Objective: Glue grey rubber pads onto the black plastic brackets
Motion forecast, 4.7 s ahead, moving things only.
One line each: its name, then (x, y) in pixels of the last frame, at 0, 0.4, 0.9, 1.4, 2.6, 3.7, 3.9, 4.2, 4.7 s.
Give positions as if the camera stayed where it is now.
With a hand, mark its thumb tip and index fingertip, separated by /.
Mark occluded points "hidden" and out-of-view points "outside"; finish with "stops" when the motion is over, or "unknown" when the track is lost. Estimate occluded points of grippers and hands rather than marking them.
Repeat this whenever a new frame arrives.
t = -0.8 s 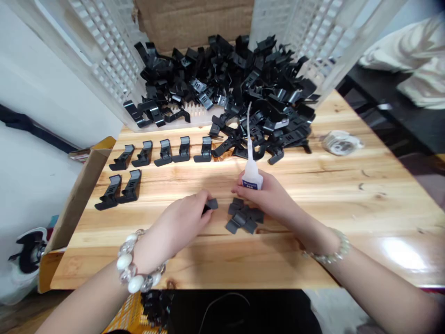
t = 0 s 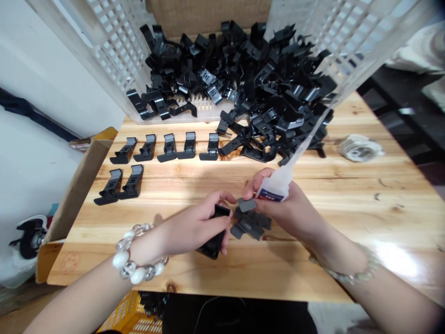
white glue bottle with long nozzle: (275, 186) (279, 185) (270, 187) (261, 192) (263, 191) (329, 147) (340, 155) (347, 161) (324, 177)
black plastic bracket: (215, 233) (227, 213) (230, 204) (230, 199) (233, 201) (224, 196) (224, 197) (223, 198) (223, 202)
grey rubber pad: (247, 204) (251, 202) (242, 199) (233, 199) (234, 205) (223, 197) (223, 199) stops
left hand: (233, 218)/(235, 205) (236, 206)/(230, 193) (227, 189)/(231, 185) (222, 189)/(230, 179) (237, 203)/(240, 181) (230, 197)/(233, 178) (230, 200)/(233, 179) (230, 201)/(231, 181) (227, 202)/(230, 183)
right hand: (247, 203)/(255, 189) (252, 202)/(261, 186) (242, 199)/(252, 193) (235, 195)/(243, 190) (239, 198)/(246, 192) (322, 142)/(335, 154) (325, 150)/(346, 151) (330, 158)/(337, 151) (296, 174)/(312, 166)

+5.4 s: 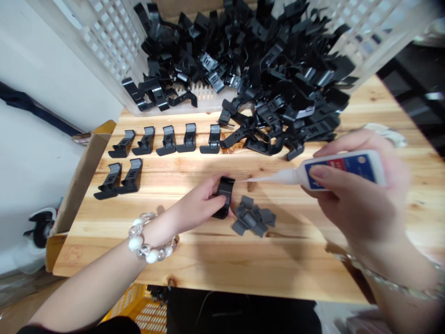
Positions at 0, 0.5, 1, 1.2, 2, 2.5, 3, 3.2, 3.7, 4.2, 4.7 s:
white glue bottle with long nozzle: (341, 172) (335, 174) (338, 175) (355, 161) (264, 188) (265, 191) (265, 193) (270, 187) (262, 196) (261, 191) (256, 200)
black plastic bracket: (224, 197) (225, 197) (225, 198) (224, 197) (232, 200) (235, 201) (234, 203) (234, 204) (235, 208) (236, 207) (233, 214)
grey rubber pad: (224, 198) (225, 198) (225, 198) (224, 198) (234, 199) (236, 201) (237, 197) (241, 192) (238, 195) (239, 196) (236, 199)
left hand: (230, 199)/(235, 179) (232, 200)/(237, 180) (233, 200)/(236, 180) (231, 199)/(233, 177) (240, 201)/(238, 176) (242, 202)/(241, 182) (243, 205)/(242, 182) (242, 208)/(242, 183) (242, 209)/(244, 186) (241, 210)/(244, 186) (243, 201)/(242, 197)
right hand: (305, 170)/(324, 160) (297, 172)/(317, 165) (301, 173)/(322, 164) (323, 155)/(342, 152) (241, 199)/(246, 195) (246, 196)/(248, 197) (248, 195)/(248, 196) (249, 191)/(250, 191) (250, 197)/(249, 197) (250, 197)/(249, 193) (246, 204)/(248, 202)

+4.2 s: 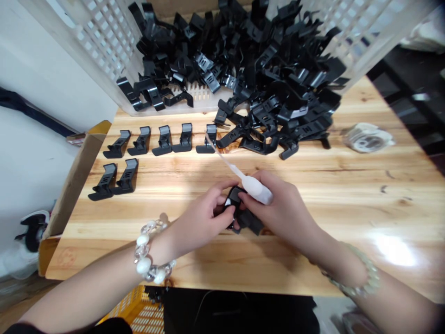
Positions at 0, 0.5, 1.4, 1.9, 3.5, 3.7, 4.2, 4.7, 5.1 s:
white glue bottle with long nozzle: (257, 190) (251, 198) (276, 176) (274, 176) (275, 176) (273, 175) (256, 188) (246, 194) (265, 170)
black plastic bracket: (232, 206) (229, 213) (223, 210) (221, 209) (156, 174) (154, 177) (150, 178) stops
grey rubber pad: (235, 195) (232, 198) (228, 194) (227, 193) (162, 160) (159, 162) stops
left hand: (237, 209)/(240, 185) (239, 199)/(237, 196) (236, 192)/(234, 197) (233, 191)/(232, 193) (167, 160)/(166, 157) (156, 160)/(159, 159) (205, 177)/(212, 177) (238, 211)/(235, 215) (224, 160)/(226, 157)
right hand: (246, 195)/(245, 192) (242, 203)/(244, 201) (248, 182)/(256, 184) (247, 183)/(256, 183) (248, 183)/(257, 184) (247, 182)/(256, 182) (245, 200)/(245, 193) (240, 205)/(241, 196) (253, 181)/(255, 178)

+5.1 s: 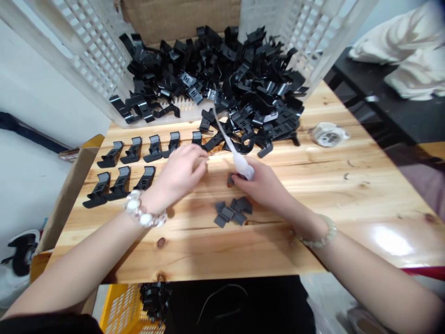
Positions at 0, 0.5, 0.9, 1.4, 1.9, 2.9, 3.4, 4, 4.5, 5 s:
white glue bottle with long nozzle: (243, 167) (262, 155) (258, 158) (253, 168) (246, 177) (240, 177) (239, 180) (238, 183) (254, 157) (272, 141)
black plastic bracket: (214, 141) (218, 140) (206, 176) (196, 173) (208, 192) (214, 190) (213, 191) (217, 192) (210, 187) (210, 188)
grey rubber pad: (234, 176) (240, 166) (236, 168) (230, 183) (223, 189) (217, 192) (216, 192) (216, 193) (211, 189) (212, 191)
left hand: (207, 161)/(210, 159) (225, 146)/(217, 151) (208, 179)/(214, 171) (201, 173)/(201, 171) (216, 184)/(218, 194) (218, 192)/(223, 187) (219, 191)/(222, 188) (222, 194)/(225, 190) (215, 189)/(221, 184) (216, 190)/(220, 188)
right hand: (234, 178)/(236, 175) (237, 166)/(242, 161) (233, 172)/(236, 169) (233, 188)/(236, 179) (222, 192)/(224, 186) (219, 192)/(223, 187) (216, 196)/(221, 190) (216, 193)/(222, 193) (250, 146)/(249, 163) (257, 143)/(276, 148)

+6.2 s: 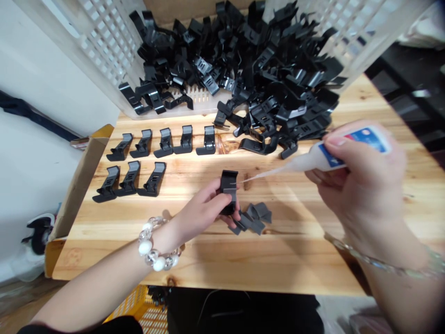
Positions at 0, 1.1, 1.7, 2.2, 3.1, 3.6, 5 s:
white glue bottle with long nozzle: (348, 148) (345, 150) (349, 155) (353, 156) (264, 180) (273, 177) (263, 184)
black plastic bracket: (228, 192) (229, 193) (228, 192) (229, 192) (230, 192) (232, 195) (233, 206)
grey rubber pad: (229, 194) (231, 195) (230, 193) (230, 193) (231, 194) (240, 181) (238, 192)
left hand: (235, 195)/(238, 190) (236, 196)/(239, 191) (237, 194)/(236, 191) (237, 194)/(237, 191) (239, 195)/(238, 192) (243, 199)/(239, 199) (245, 194)/(240, 207)
right hand: (321, 146)/(335, 146) (317, 147)/(336, 149) (317, 147)/(336, 149) (320, 147)/(341, 147) (241, 193)/(245, 187) (246, 181)/(252, 180) (241, 194)/(249, 188)

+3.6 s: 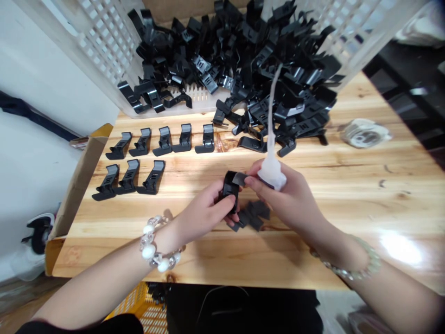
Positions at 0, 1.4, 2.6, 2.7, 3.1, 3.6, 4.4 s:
white glue bottle with long nozzle: (271, 173) (261, 181) (277, 166) (277, 166) (277, 165) (278, 165) (293, 147)
black plastic bracket: (231, 192) (232, 204) (228, 200) (227, 200) (220, 194) (199, 185) (176, 176)
grey rubber pad: (238, 178) (236, 190) (234, 187) (234, 187) (225, 181) hidden hidden
left hand: (241, 196)/(238, 196) (243, 191)/(238, 204) (232, 183)/(233, 195) (231, 183)/(233, 195) (225, 179)/(227, 184) unknown
right hand: (244, 178)/(250, 177) (240, 191)/(247, 185) (248, 176)/(259, 173) (248, 176)/(259, 173) (249, 176)/(260, 172) (250, 175)/(262, 172) (273, 157)/(277, 150)

